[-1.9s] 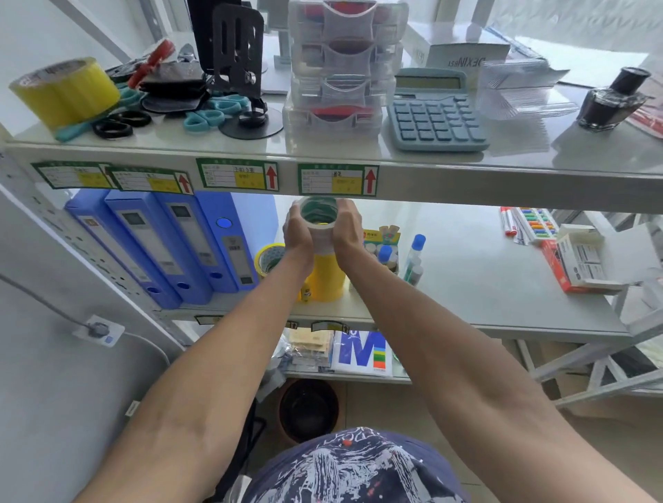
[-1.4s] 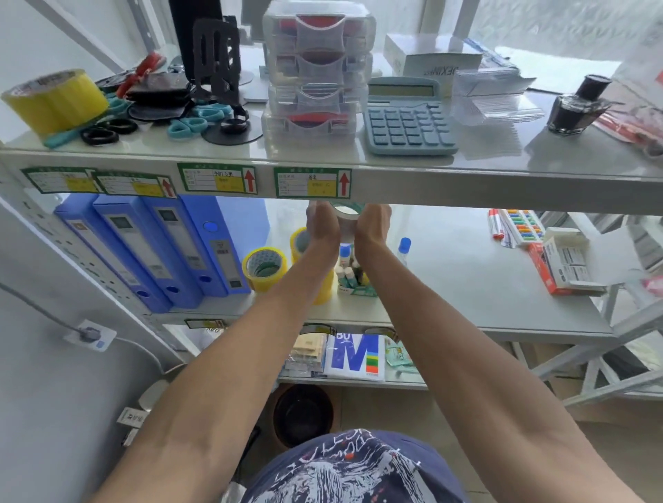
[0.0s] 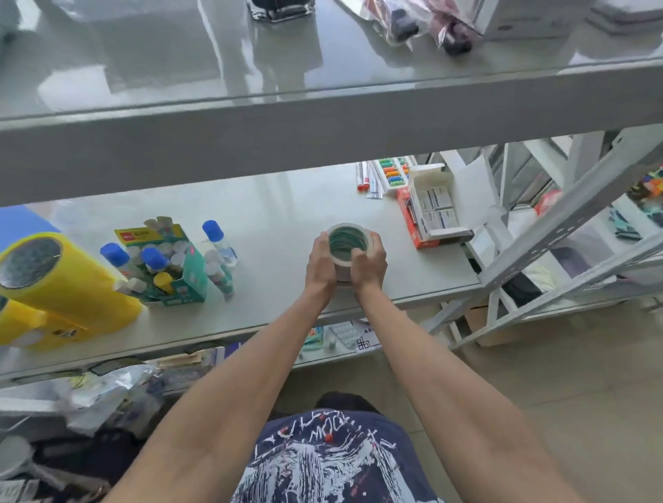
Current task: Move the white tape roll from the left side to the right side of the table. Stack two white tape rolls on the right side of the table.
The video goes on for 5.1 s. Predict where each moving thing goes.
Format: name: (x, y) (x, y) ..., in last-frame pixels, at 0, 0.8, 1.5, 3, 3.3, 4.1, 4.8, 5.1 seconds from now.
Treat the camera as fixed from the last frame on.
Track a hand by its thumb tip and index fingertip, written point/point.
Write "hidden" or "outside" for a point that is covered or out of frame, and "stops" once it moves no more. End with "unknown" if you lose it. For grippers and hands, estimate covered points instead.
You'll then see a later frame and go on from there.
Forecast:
yellow tape roll: (10, 319) (10, 319) (10, 319) outside (0, 239) (12, 255) stops
left hand: (326, 234)/(345, 238) (321, 235)/(341, 243) (192, 261)/(207, 264) outside outside outside/(16, 345) outside outside
right hand: (352, 256)/(352, 235) (361, 234)/(356, 233) (205, 259)/(213, 257) (69, 357)/(89, 347) (77, 367)/(96, 358) (103, 379)/(106, 379) (25, 353)/(28, 390) (48, 383)/(43, 397)

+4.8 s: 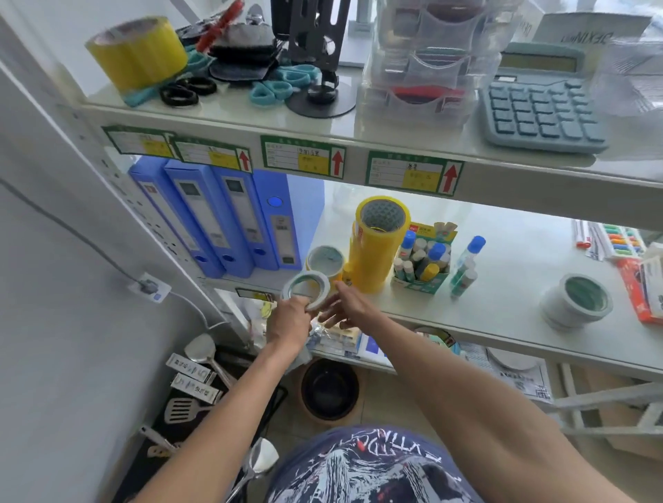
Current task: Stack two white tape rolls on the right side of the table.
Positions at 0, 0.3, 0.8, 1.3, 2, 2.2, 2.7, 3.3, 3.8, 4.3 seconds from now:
thin white tape roll: (306, 289) (331, 297) (358, 314) (362, 325) (453, 326) (498, 326) (590, 316) (612, 291) (609, 288) (599, 295)
thin white tape roll: (325, 260) (325, 260) (327, 260) (355, 303) (434, 307) (472, 305) (573, 290) (604, 276) (602, 277) (595, 284)
left hand: (306, 314)/(311, 312) (334, 309)/(327, 316) (337, 272)/(329, 277) (357, 318)/(354, 319) (438, 328)/(432, 333) (485, 328)/(475, 327) (554, 301)/(543, 302) (587, 282)/(579, 275) (580, 283)/(579, 278) (574, 287)/(576, 277)
right hand: (333, 287)/(323, 312) (337, 312)/(335, 321) (363, 317)/(362, 324) (362, 325)/(354, 326) (453, 325)/(438, 324) (486, 317)/(476, 322) (577, 314)/(564, 315) (606, 297)/(590, 298) (619, 298)/(618, 297) (619, 299)/(610, 298)

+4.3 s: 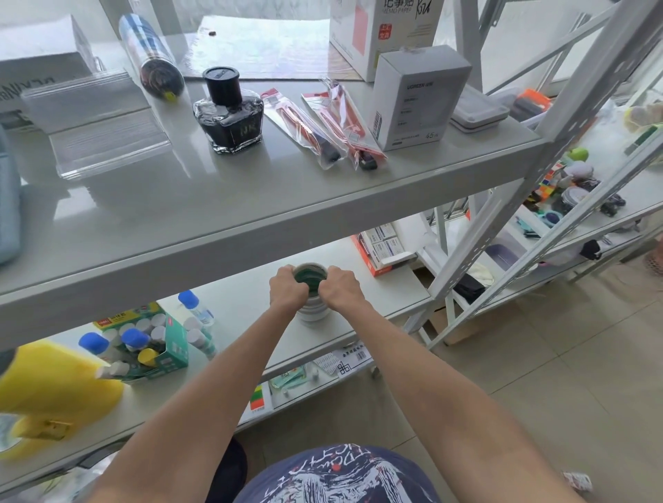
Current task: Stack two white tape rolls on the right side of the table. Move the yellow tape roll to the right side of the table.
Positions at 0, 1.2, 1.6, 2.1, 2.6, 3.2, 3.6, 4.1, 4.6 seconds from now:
yellow tape roll: (15, 375) (15, 375) (15, 375) outside (151, 368) (300, 356) (363, 311) (359, 289) (357, 295)
left hand: (296, 290)/(299, 276) (69, 463)/(83, 466) outside outside (159, 408)/(115, 365) (316, 383)/(283, 340) (364, 341)/(339, 300) (365, 313)/(338, 284) (310, 353)/(312, 333)
right hand: (330, 282)/(331, 280) (114, 422)/(116, 434) (58, 415)/(71, 387) (27, 395)/(43, 342) (165, 397)/(183, 370) (284, 386)/(307, 348) (357, 337)/(380, 307) (362, 308)/(385, 279) (318, 352)/(330, 343)

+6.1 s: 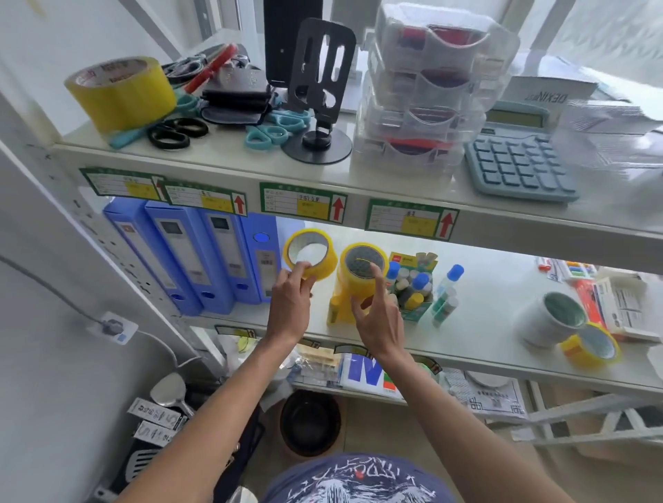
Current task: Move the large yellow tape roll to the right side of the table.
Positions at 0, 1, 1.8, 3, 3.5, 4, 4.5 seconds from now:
yellow tape roll: (310, 254) (364, 254) (364, 254) (365, 258) (359, 259) (360, 268) (422, 317)
tall stack of yellow tape: (360, 278) (360, 278) (360, 278) (356, 293) (352, 295) (350, 304) (401, 352)
yellow glue stick: (335, 309) (333, 308) (419, 317) (433, 317) stops
left hand: (312, 273)/(312, 266) (342, 318)/(320, 302) (426, 335)/(419, 329) (338, 270)/(364, 280) (328, 258)/(357, 266) (330, 263)/(360, 270) (383, 309)/(413, 312)
right hand: (353, 297)/(373, 265) (357, 282)/(395, 261) (414, 336)/(412, 340) (363, 321)/(363, 304) (382, 270)/(358, 273) (383, 274)/(352, 276) (441, 317)/(400, 310)

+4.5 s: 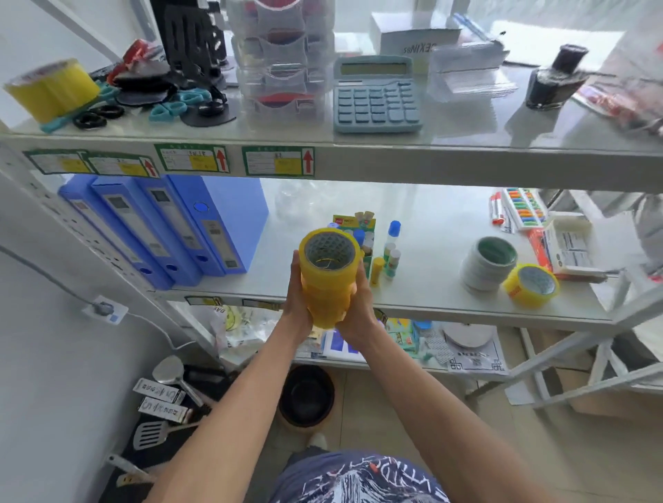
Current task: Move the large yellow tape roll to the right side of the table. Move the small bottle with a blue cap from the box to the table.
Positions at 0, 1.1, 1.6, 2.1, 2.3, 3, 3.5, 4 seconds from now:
yellow tape roll: (330, 256) (629, 240) (609, 217) (614, 215) (617, 215) (619, 221) stops
tall stack of yellow tape: (328, 295) (577, 280) (561, 257) (565, 256) stops
left hand: (300, 255)/(334, 257) (576, 230)/(601, 252) (564, 212)/(585, 229) (564, 214)/(582, 228) (565, 214)/(583, 228) (547, 256)/(548, 266) (397, 300)/(402, 303) (333, 266)/(328, 267)
right hand: (359, 259)/(330, 260) (637, 264)/(588, 256) (618, 231)/(572, 239) (617, 235)/(588, 235) (623, 235)/(591, 238) (568, 302)/(549, 303) (416, 289)/(411, 288) (357, 272)/(362, 270)

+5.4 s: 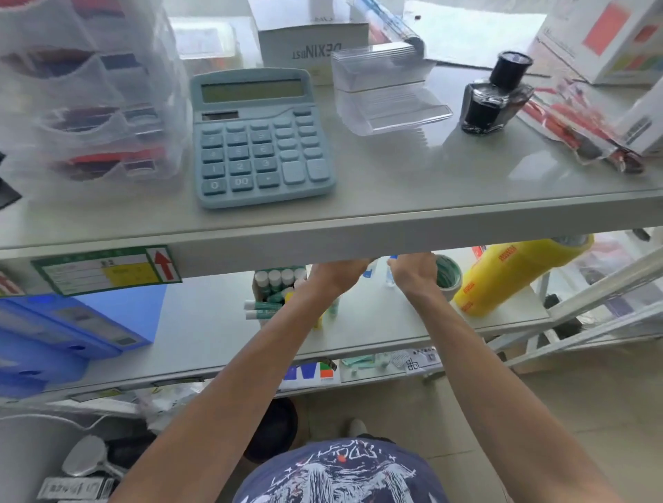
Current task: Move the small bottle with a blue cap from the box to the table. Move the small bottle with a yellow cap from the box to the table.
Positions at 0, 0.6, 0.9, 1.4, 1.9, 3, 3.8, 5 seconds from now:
yellow glue stick: (318, 323) (318, 323) (318, 323) (318, 323) hidden hidden (313, 312) (402, 299)
yellow glue stick: (289, 296) (289, 296) (289, 296) (289, 296) (289, 296) (289, 296) (293, 298) (389, 299)
clear glue bottle with blue cap: (369, 270) (387, 277) stops
clear glue bottle with blue cap: (329, 273) (329, 273) (329, 273) (331, 276) (378, 290) (375, 270) stops
left hand: (369, 255)/(354, 265) (388, 266)/(389, 274) (388, 273)/(384, 269) (343, 266)/(336, 262) (381, 269)/(379, 265) (352, 272)/(350, 259) (295, 306)/(288, 296) (394, 304)/(387, 298)
right hand: (394, 255)/(400, 255) (408, 263)/(409, 267) (407, 267)/(408, 266) (394, 276)/(392, 256) (394, 271)/(393, 262) (373, 280)/(371, 273) (309, 317)/(316, 313) (392, 303)/(395, 317)

